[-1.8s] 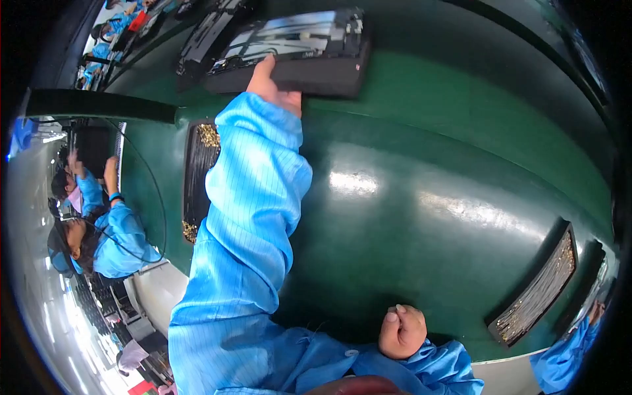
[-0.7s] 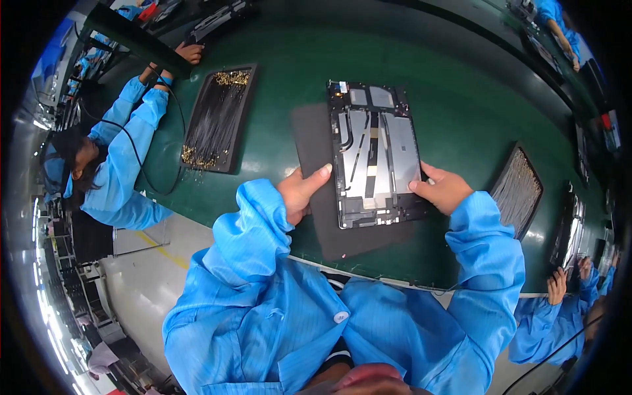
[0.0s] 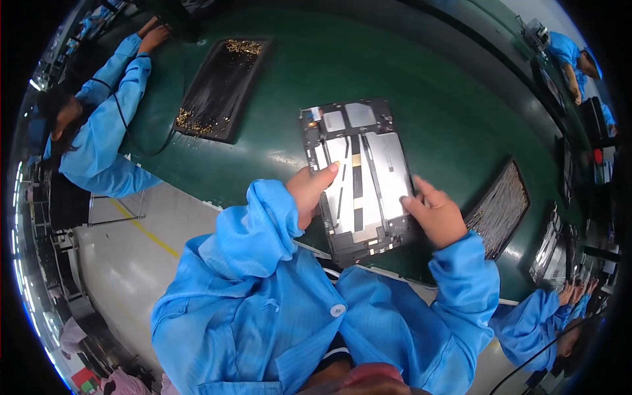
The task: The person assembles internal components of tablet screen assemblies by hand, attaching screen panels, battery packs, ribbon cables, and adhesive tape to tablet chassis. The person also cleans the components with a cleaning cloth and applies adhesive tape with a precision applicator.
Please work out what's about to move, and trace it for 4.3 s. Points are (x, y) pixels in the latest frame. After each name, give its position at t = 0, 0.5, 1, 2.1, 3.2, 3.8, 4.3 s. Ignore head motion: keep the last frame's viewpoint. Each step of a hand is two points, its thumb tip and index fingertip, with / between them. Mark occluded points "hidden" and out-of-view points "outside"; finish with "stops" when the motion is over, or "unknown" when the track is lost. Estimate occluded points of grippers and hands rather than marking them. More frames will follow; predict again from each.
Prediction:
tablet chassis on black foam pad: (358, 180) (385, 167) stops
white tape-wrapped pointed tool: hidden hidden (361, 276) (375, 234) (371, 264) (391, 228) (378, 198)
thin black cable with gold tips: hidden hidden hidden hidden (330, 215) (343, 193) (280, 182)
left hand: (337, 165)/(345, 167) (359, 192)/(351, 209) (227, 93)/(219, 91) (270, 147)/(271, 138) (310, 214)/(311, 203) (340, 198)/(346, 190) (337, 196)/(346, 189)
right hand: (410, 200)/(422, 176) (359, 287)/(353, 270) (350, 237)/(343, 235) (377, 193)/(373, 182) (362, 237)/(354, 241) (412, 191)/(398, 188) (399, 191)/(399, 178)

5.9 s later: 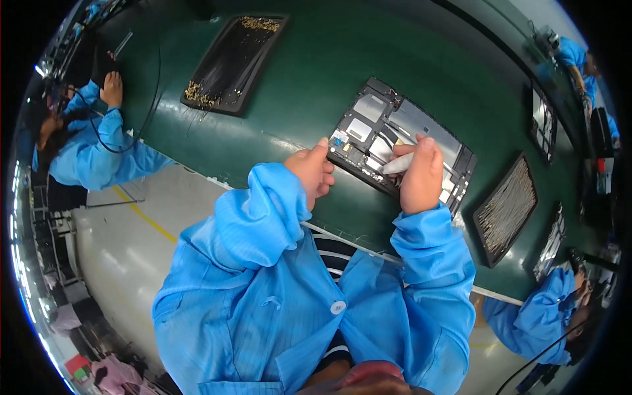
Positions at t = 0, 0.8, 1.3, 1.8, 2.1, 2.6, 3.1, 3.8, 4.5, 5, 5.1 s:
white tape-wrapped pointed tool: (398, 165) (406, 165) (377, 153) (370, 151) hidden hidden hidden (450, 300) (462, 308) (424, 253) (430, 235)
thin black cable with gold tips: (341, 158) (342, 180) (345, 177) (348, 173) (351, 163) (402, 119) stops
thin gray cable with gold tips: hidden hidden hidden hidden hidden hidden (498, 244) (474, 261) (452, 281) (404, 212) (350, 177)
left hand: (327, 148)/(329, 164) (344, 195)/(344, 197) (345, 192)/(346, 194) (346, 189)/(347, 188) (345, 183)/(346, 185) (346, 206)/(349, 186) (347, 192)/(351, 178) (346, 192)/(350, 179) (378, 234)/(394, 220) (395, 217)/(403, 213) (397, 202)/(404, 196)
right hand: (417, 142)/(408, 139) (429, 132)/(414, 132) (370, 154)/(372, 135) (364, 155)/(368, 137) (372, 148)/(375, 146) (492, 242)/(493, 245) (493, 251)/(496, 249) (472, 269)/(463, 265) (478, 296)/(470, 288) (443, 225)/(431, 218) (462, 213)/(449, 201)

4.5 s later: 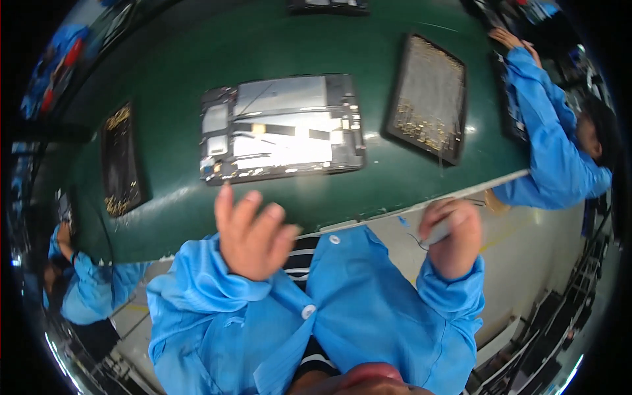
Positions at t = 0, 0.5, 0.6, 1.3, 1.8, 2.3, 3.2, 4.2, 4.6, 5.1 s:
tablet chassis on black foam pad: (282, 128) (282, 128) (282, 128) (282, 128) (282, 128) (282, 128) (282, 128) (264, 117) (267, 99) (269, 85)
white tape-wrapped pointed tool: (436, 233) (354, 205) (347, 183) (335, 157) (330, 160) (332, 158) (335, 155) (384, 158) (374, 141) (368, 125)
thin gray cable with gold tips: (405, 212) (306, 181) (237, 189) (239, 192) (235, 192) (236, 179) (238, 158) (237, 115) (239, 95) (242, 78)
left hand: (284, 223)/(278, 204) (302, 192)/(305, 183) (298, 175)/(299, 166) (299, 176)/(302, 165) (298, 177)/(301, 166) (291, 179)/(295, 168) (299, 167)/(300, 161) (158, 114)/(174, 115) (164, 98)/(183, 97) (168, 103)/(188, 95)
right hand: (447, 209)/(433, 206) (353, 165)/(340, 166) (364, 139)/(347, 136) (357, 141)/(352, 126) (351, 142)/(342, 132) (292, 173)/(301, 170) (360, 129)/(345, 123) (354, 85)/(338, 107) (353, 71)/(335, 89) (366, 63)/(343, 74)

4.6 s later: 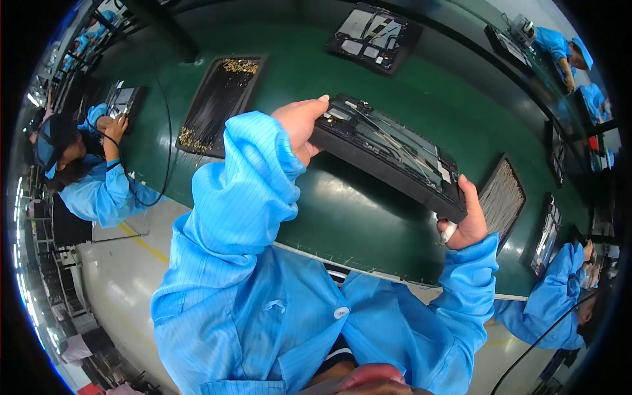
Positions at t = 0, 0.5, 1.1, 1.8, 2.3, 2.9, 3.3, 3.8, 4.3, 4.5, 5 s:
tablet chassis on black foam pad: (389, 151) (394, 138) (266, 14) (226, 23) (226, 23) (226, 23) (226, 23) (226, 23) (226, 23) (226, 23) hidden
tablet chassis on black foam pad: (373, 38) (373, 38) (373, 38) (373, 38) (338, 32) (373, 171) stops
white tape-wrapped pointed tool: (448, 232) (446, 215) hidden hidden hidden hidden hidden hidden hidden (344, 231) (372, 239)
thin gray cable with gold tips: (383, 141) (386, 126) hidden hidden hidden hidden hidden hidden hidden hidden hidden
thin black cable with gold tips: hidden hidden hidden hidden hidden hidden hidden (250, 99) (272, 119) (311, 146) (341, 205)
left hand: (322, 96)/(335, 106) (323, 103)/(342, 108) (189, 25)/(212, 19) (301, 31)/(301, 46) (321, 35)/(322, 43) (247, 105)/(236, 105) (237, 110)/(229, 112) (246, 110)/(239, 114) (262, 128)/(257, 125) (288, 155)/(288, 149) (321, 210)/(325, 200)
right hand: (463, 177)/(444, 181) (469, 170)/(447, 166) (409, 186)/(414, 183) (412, 192)/(417, 193) (407, 190)/(411, 190) (336, 240)/(338, 228) (338, 232)/(341, 222) (340, 226)/(343, 217) (335, 219)/(338, 211) (333, 193)/(327, 195) (359, 204)/(349, 208)

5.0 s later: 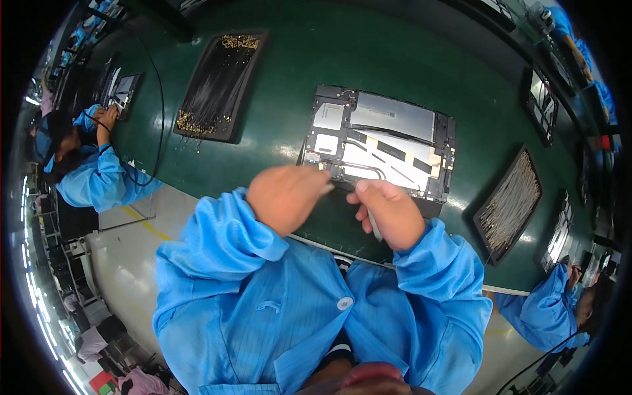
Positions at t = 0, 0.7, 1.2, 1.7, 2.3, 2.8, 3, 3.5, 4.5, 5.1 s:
white tape-wrapped pointed tool: (375, 225) (382, 175) (368, 175) (370, 173) (363, 176) (363, 172) (363, 170) (358, 185) hidden hidden
thin black cable with gold tips: (341, 186) (275, 188) (343, 178) (342, 179) (342, 181) (338, 172) (343, 188) (298, 187) (364, 128) (364, 128)
left hand: (318, 192)/(322, 180) (335, 187)/(340, 178) (335, 187)/(340, 178) (334, 186)/(339, 177) (336, 186)/(339, 179) (330, 189)/(336, 181) (331, 193)/(331, 186) (283, 179)/(287, 177) (291, 180)/(302, 191) (298, 184)/(306, 192)
right hand: (361, 186)/(350, 189) (401, 149)/(388, 144) (386, 159)/(381, 151) (387, 156)/(375, 158) (380, 159)/(371, 158) (341, 170)/(347, 169) (372, 138)/(368, 141) (372, 147)/(363, 152) (389, 156)/(384, 155) (475, 269)/(472, 268)

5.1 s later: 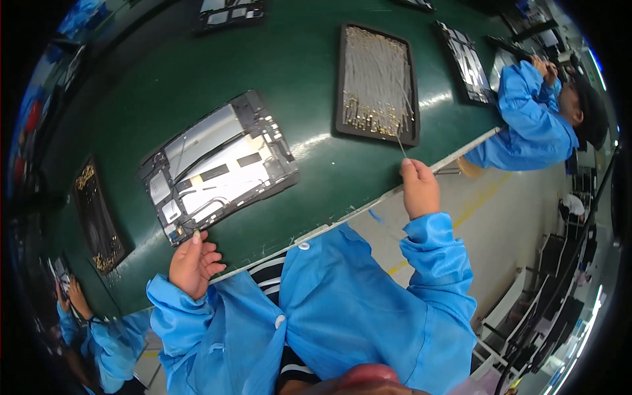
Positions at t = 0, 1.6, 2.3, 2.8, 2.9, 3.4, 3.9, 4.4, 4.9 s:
tablet chassis on black foam pad: (217, 168) (217, 168) (217, 168) (217, 168) (209, 163) (190, 175) (88, 127) (69, 119) (69, 119)
tablet chassis on black foam pad: (232, 10) (232, 10) (232, 10) (232, 10) (232, 10) (232, 10) (232, 10) (232, 10) (135, 39)
white tape-wrapped pointed tool: hidden (266, 181) (264, 183) (261, 178) (302, 153) (303, 205) hidden hidden hidden
thin gray cable with gold tips: (402, 146) hidden (190, 237) (225, 191) hidden hidden hidden hidden hidden
right hand: (405, 163)/(405, 163) (278, 164)/(274, 144) (273, 165)/(270, 149) (263, 146)/(261, 142) (297, 115)/(296, 113) (265, 156)/(261, 178) (206, 181)/(211, 169) (329, 194)/(321, 186) (326, 190)/(321, 185)

